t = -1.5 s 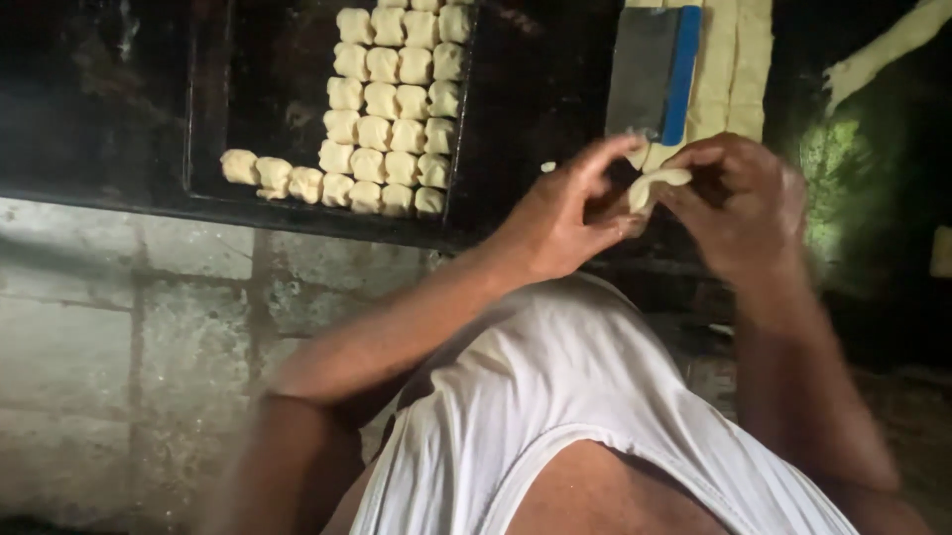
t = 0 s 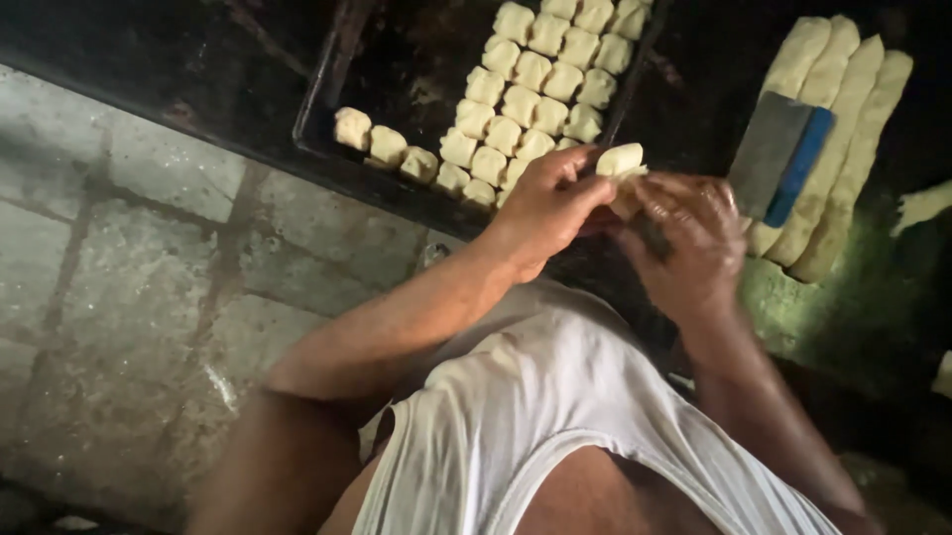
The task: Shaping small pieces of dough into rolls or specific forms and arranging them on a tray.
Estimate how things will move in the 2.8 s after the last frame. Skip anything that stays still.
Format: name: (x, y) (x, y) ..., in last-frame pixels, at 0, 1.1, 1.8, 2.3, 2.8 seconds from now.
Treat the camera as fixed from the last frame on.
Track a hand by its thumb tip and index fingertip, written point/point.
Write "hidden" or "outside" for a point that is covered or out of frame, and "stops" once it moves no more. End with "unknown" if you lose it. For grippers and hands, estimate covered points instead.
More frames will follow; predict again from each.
small flat dough piece: (945, 374) hidden hidden (871, 379) (715, 287)
left hand: (614, 189)/(633, 167) (512, 55)/(513, 22) unknown
right hand: (631, 208)/(644, 192) outside/(621, 7) (779, 307)/(771, 300) (870, 393)/(910, 373) (704, 292)/(709, 273)

